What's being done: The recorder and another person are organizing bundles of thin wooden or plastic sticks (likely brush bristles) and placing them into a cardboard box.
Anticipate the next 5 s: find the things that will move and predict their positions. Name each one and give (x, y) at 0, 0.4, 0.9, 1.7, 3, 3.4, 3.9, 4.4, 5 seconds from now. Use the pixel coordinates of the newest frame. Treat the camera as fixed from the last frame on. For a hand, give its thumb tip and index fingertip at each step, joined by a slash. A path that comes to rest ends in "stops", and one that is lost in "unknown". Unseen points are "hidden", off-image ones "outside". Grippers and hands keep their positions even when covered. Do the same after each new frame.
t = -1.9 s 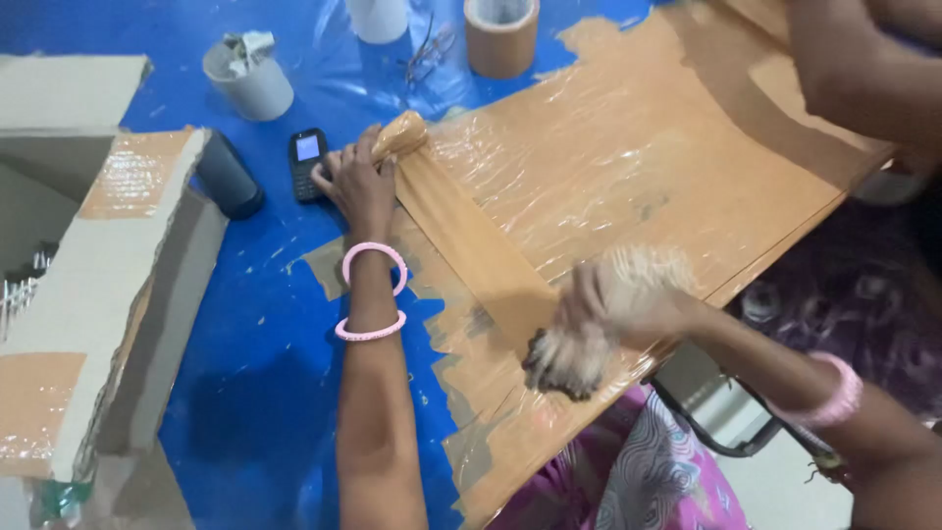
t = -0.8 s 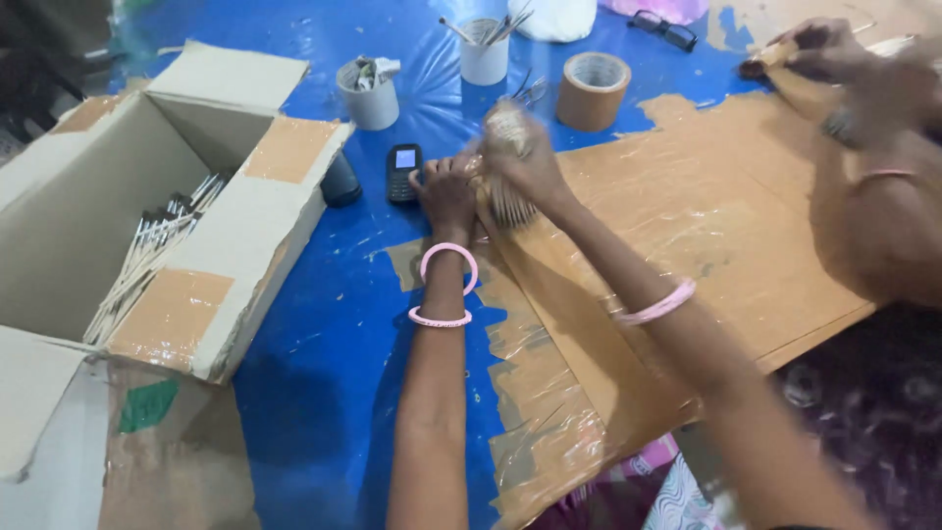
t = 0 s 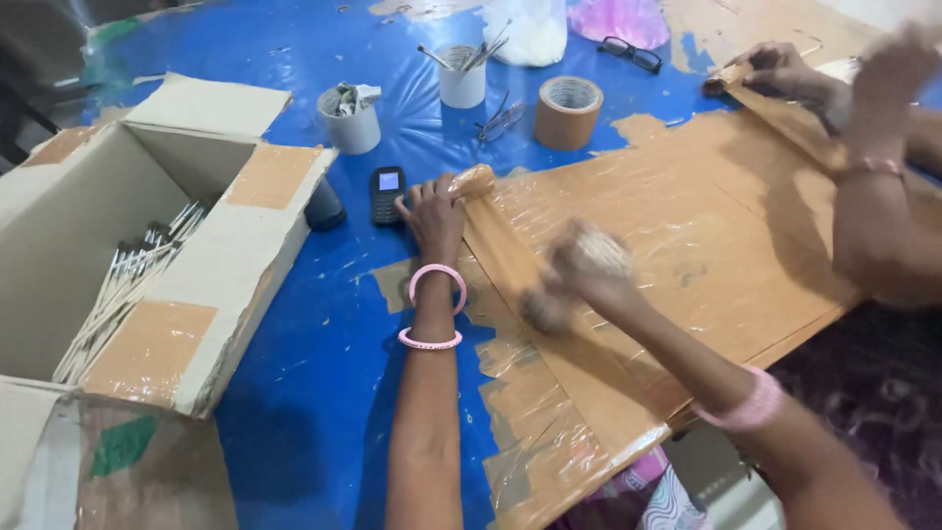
bundle of wooden paintbrushes: (575, 280) (506, 259) (675, 395) (631, 225) (625, 222) (625, 222) (625, 222) (625, 222) (621, 215)
bundle of wooden paintbrushes: (125, 287) (125, 287) (125, 287) (125, 287) (125, 287) (161, 257) (151, 236) (43, 191) outside
left hand: (461, 199)/(450, 176) (458, 204)/(447, 182) (456, 210)/(443, 184) (495, 174)/(478, 144) (184, 271)/(100, 239) (146, 290)/(129, 292) (172, 265)/(149, 242) (91, 190)/(44, 169) (8, 57)/outside
right hand: (581, 249)/(558, 244) (499, 248)/(500, 234) (652, 379)/(660, 369) (558, 251)/(543, 233) (550, 265)/(540, 250) (554, 266)/(540, 248) (553, 254)/(539, 242) (553, 252)/(544, 243) (589, 238)/(581, 193)

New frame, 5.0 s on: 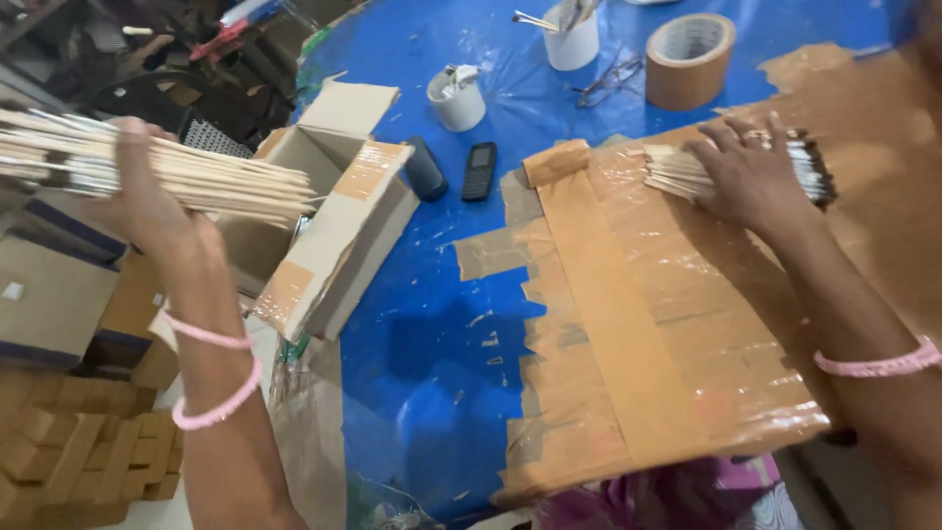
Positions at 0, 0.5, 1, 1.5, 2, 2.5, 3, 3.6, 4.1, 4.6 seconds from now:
bundle of wooden paintbrushes: (736, 171) (770, 164) stops
bundle of wooden paintbrushes: (140, 165) (451, 246) (611, 258) (688, 215) (686, 215) (669, 219) (713, 206) (714, 209) (708, 202) (704, 206)
small bunch of paintbrushes: hidden hidden hidden hidden hidden hidden hidden hidden (307, 181) (243, 135)
left hand: (143, 128)/(100, 136) (500, 257)/(481, 242) (582, 291)/(595, 300) (703, 253)/(690, 211) (705, 238)/(681, 187) (687, 238)/(675, 201) (525, 151)/(524, 121) (305, 212)/(313, 239) (297, 200)/(291, 217) (270, 177)/(280, 193)
right hand: (695, 199)/(691, 142) (658, 198)/(649, 176) (602, 271)/(581, 263) (664, 187)/(668, 160) (652, 187)/(678, 167) (641, 196)/(660, 176) (654, 180)/(674, 174) stops

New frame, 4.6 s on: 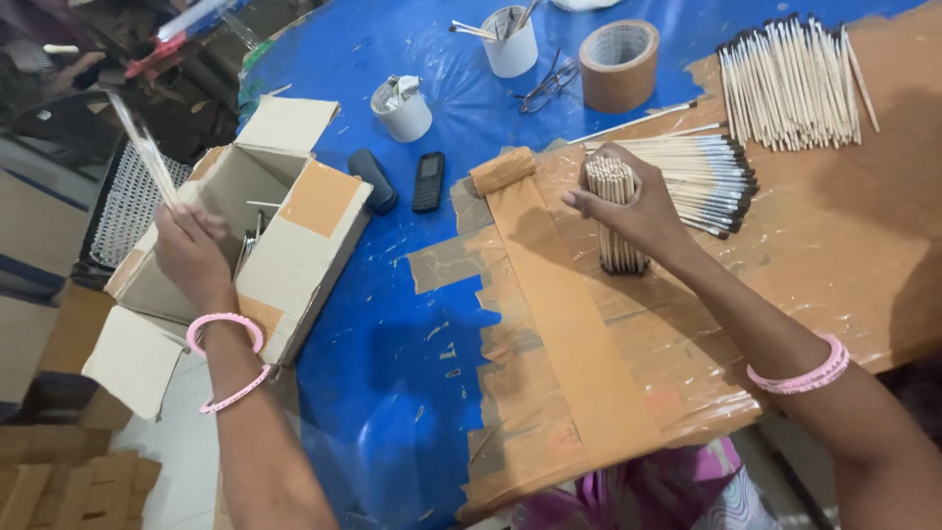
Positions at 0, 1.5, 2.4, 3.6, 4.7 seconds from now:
bundle of wooden paintbrushes: (617, 215) (615, 228) (618, 223) (645, 444) (606, 483)
brown tape strip with rolled end: (502, 171) (502, 171) (506, 164) (510, 156) (515, 155)
left hand: (190, 211)/(204, 227) (632, 246)/(614, 204) (509, 175)/(497, 152) (505, 174)/(495, 147) (509, 173)/(496, 143)
right hand: (569, 197)/(585, 180) (583, 209)/(600, 185) (574, 217)/(592, 209) (626, 412)/(633, 395) (587, 512)/(612, 506)

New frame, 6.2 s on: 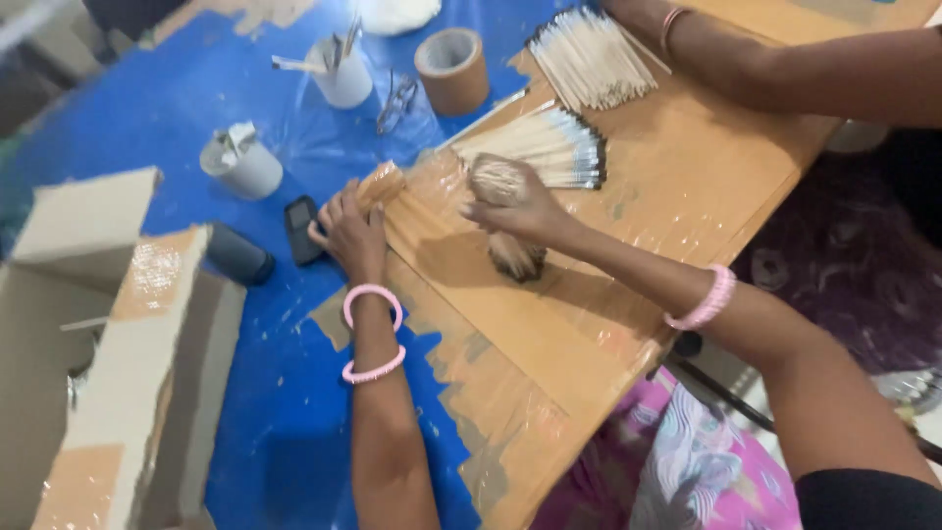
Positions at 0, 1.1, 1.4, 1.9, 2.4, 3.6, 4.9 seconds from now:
bundle of wooden paintbrushes: (506, 218) (533, 183) (523, 185) (525, 188) (517, 189) (418, 211) (584, 354)
brown tape strip with rolled end: (378, 185) (404, 175) (404, 175) (404, 175) (402, 169) (386, 182) (397, 176)
single wooden paintbrush: hidden (470, 215) (96, 244) hidden hidden hidden hidden
left hand: (380, 204)/(354, 179) (412, 186)/(404, 180) (95, 363)/(83, 369) (154, 360)/(130, 348) (408, 176)/(384, 151) (395, 186)/(382, 175) (396, 195)/(375, 168)
right hand: (475, 208)/(480, 189) (487, 164)/(485, 157) (478, 176)/(480, 166) (479, 178)/(488, 167) (481, 177)/(482, 168) (386, 179)/(410, 185) (575, 384)/(563, 376)

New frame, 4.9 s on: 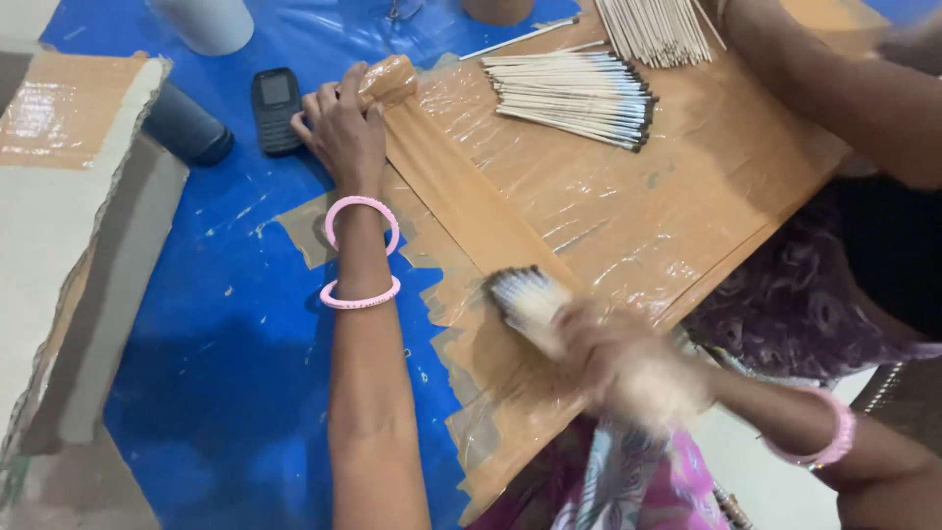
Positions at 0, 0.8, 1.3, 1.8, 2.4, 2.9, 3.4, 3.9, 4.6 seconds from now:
bundle of wooden paintbrushes: (592, 343) (640, 289) (633, 290) (426, 162) (708, 408) (393, 126) (719, 409) (637, 283) (417, 161)
left hand: (377, 105)/(358, 61) (374, 97)/(354, 55) (367, 97)/(345, 56) (363, 98)/(339, 61) (369, 106)/(353, 73) (361, 99)/(345, 72) (371, 115)/(346, 77) (374, 107)/(349, 69) (357, 101)/(344, 72)
right hand: (576, 375)/(562, 364) (636, 304)/(635, 270) (617, 309)/(638, 288) (387, 119)/(393, 93) (662, 443)/(684, 437) (345, 88)/(358, 45) (709, 459)/(710, 442) (609, 307)/(630, 287) (359, 108)/(369, 74)

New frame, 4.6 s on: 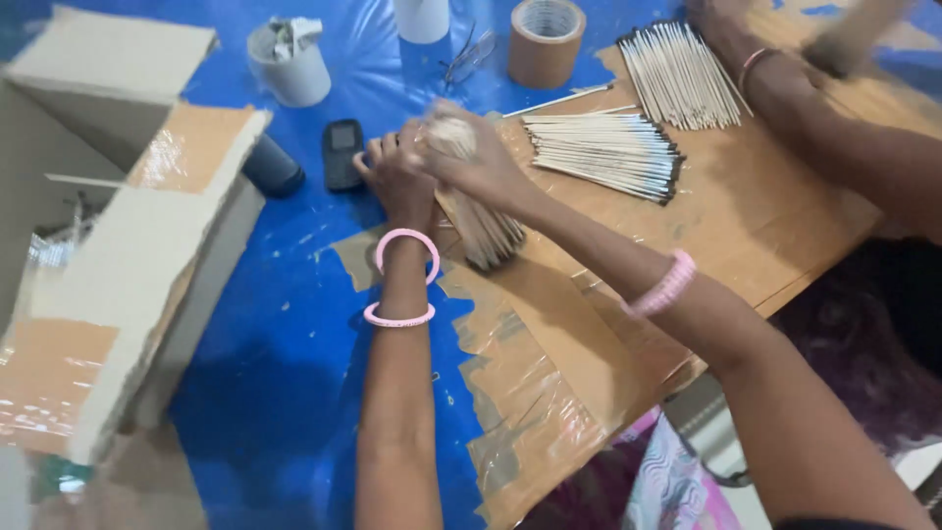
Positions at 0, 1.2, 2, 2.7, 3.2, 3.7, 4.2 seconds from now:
bundle of wooden paintbrushes: (471, 194) (471, 157) (466, 183) (675, 346) (313, 296) (316, 341) (316, 341)
brown tape strip with rolled end: hidden (432, 122) (433, 120) (433, 119) (441, 124) (470, 149) (501, 212)
left hand: (418, 141)/(410, 117) (427, 139)/(409, 112) (422, 137)/(417, 108) (414, 134)/(410, 99) (446, 129)/(436, 120) (458, 150)/(445, 142) (498, 227)/(477, 195)
right hand: (428, 147)/(438, 120) (438, 120)/(454, 114) (437, 157)/(446, 140) (646, 327)/(639, 317) (317, 352)/(289, 352) (495, 167)/(484, 153) (522, 203)/(522, 190)

